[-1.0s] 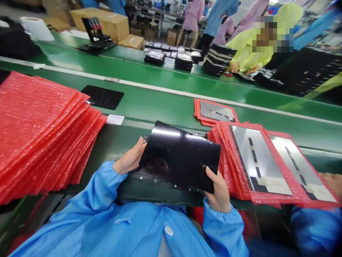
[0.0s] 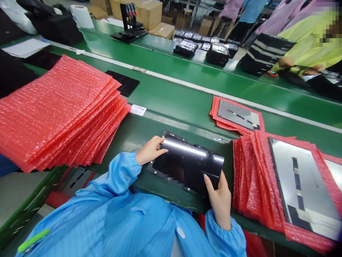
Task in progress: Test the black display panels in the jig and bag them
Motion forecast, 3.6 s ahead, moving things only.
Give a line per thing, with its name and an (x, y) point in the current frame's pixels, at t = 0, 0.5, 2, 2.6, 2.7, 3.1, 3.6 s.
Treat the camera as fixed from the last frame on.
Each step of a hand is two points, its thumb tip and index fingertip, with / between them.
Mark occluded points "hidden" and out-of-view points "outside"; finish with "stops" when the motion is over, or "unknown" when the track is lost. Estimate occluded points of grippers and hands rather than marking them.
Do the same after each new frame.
black display panel with silver back: (188, 163) (188, 164) (182, 161) (187, 162) (190, 163) (182, 148) (182, 155)
left hand: (167, 150)/(167, 140) (166, 152)/(166, 142) (167, 160)/(167, 142) (174, 148)/(174, 145) (173, 146)/(173, 143) (155, 134)/(158, 129) (169, 162)/(169, 152)
right hand: (206, 175)/(218, 166) (206, 175)/(217, 167) (191, 161)/(197, 148) (216, 155)/(221, 146) (225, 158)/(233, 149) (219, 181)/(213, 166) (224, 173)/(218, 162)

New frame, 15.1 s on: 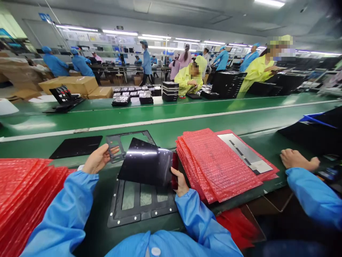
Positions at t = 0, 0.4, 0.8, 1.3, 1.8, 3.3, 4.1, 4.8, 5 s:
black display panel with silver back: (147, 163) (162, 152) (160, 154) (139, 185) (143, 190) (143, 190) (140, 191) (141, 188) (141, 185)
black plastic bezel frame: (130, 143) (135, 183) (140, 191) hidden hidden hidden hidden hidden hidden
left hand: (110, 145)/(115, 142) (108, 180)/(110, 171) (119, 186)/(118, 178) (113, 180)/(122, 174) (121, 188)/(121, 181) (122, 193)/(122, 184) (121, 190)/(121, 184) (126, 199)/(123, 180) (130, 191)/(123, 176)
right hand: (172, 167)/(166, 167) (172, 179)/(181, 164) (171, 180)/(179, 165) (160, 180)/(162, 173) (163, 186)/(170, 172) (162, 189)/(171, 175) (162, 190)/(162, 178) (161, 196)/(164, 174) (147, 177)/(150, 167)

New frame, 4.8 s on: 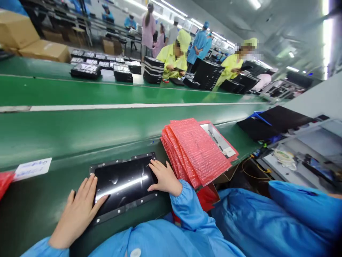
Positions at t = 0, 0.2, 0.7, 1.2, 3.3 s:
black display panel with silver back: (124, 184) (125, 181) (124, 186) (131, 188) (140, 141)
red bubble wrap bag: (199, 148) (199, 148) (199, 148) (199, 148) (193, 143)
left hand: (104, 199)/(99, 177) (110, 189)/(98, 172) (94, 183)/(97, 174) (89, 183)/(93, 175) (174, 146)/(174, 145)
right hand: (146, 188)/(149, 165) (130, 171)/(134, 159) (131, 163)/(128, 156) (169, 168)/(160, 161) (204, 148)/(207, 140)

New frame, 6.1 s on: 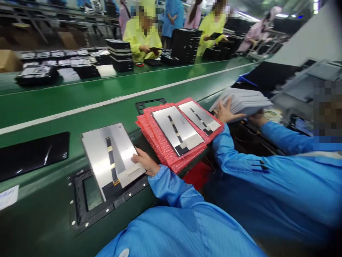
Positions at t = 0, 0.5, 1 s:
black display panel with silver back: (113, 160) (113, 157) (99, 181)
right hand: (133, 155)/(129, 151) (134, 156)/(130, 151) (127, 174)/(121, 160)

